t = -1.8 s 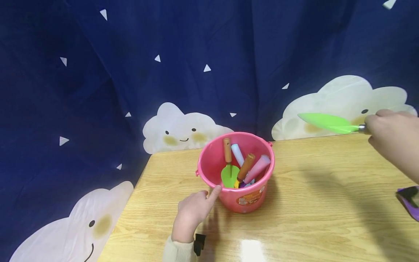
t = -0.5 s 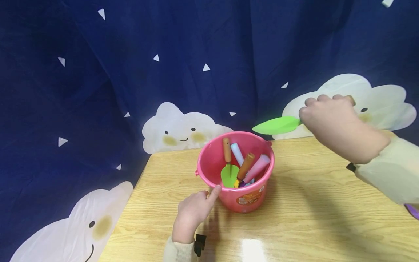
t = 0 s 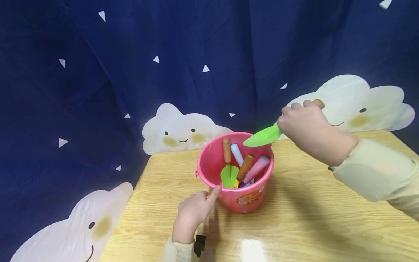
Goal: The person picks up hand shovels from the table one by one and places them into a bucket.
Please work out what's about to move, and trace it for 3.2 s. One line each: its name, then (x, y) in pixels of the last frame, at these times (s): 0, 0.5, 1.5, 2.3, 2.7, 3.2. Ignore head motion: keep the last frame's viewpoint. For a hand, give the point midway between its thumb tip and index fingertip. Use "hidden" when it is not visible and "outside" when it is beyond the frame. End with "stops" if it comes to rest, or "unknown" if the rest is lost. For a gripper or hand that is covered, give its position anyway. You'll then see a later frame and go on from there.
green trowel with wooden handle: (278, 129) (255, 145) (237, 173) (233, 179) (234, 178) hidden
right hand: (295, 128) (268, 141) (248, 169) (241, 176) (239, 176) (240, 170)

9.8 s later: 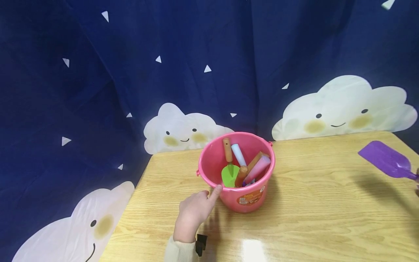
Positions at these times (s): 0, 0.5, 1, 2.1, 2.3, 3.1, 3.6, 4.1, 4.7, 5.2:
purple shovel with pink handle: hidden hidden (372, 129) (334, 110) (326, 108) (285, 121) (261, 138) (247, 151) (245, 157) (248, 161)

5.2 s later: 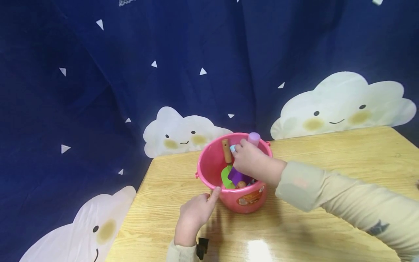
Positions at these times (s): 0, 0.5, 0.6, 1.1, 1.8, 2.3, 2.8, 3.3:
right hand: (249, 165) (254, 167) (253, 170) (247, 172) (251, 156) (282, 145) (312, 145) (327, 150)

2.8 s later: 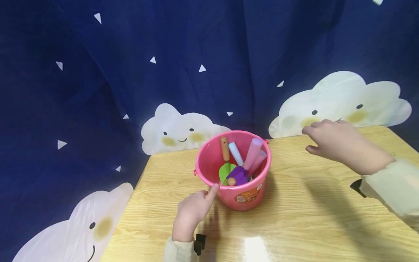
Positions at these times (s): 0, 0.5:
right hand: (310, 143) (325, 148)

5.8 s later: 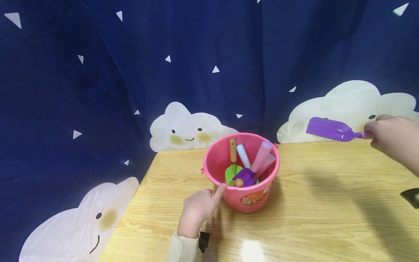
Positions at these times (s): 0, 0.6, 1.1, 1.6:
purple shovel with pink handle: hidden (347, 120) (340, 112) hidden

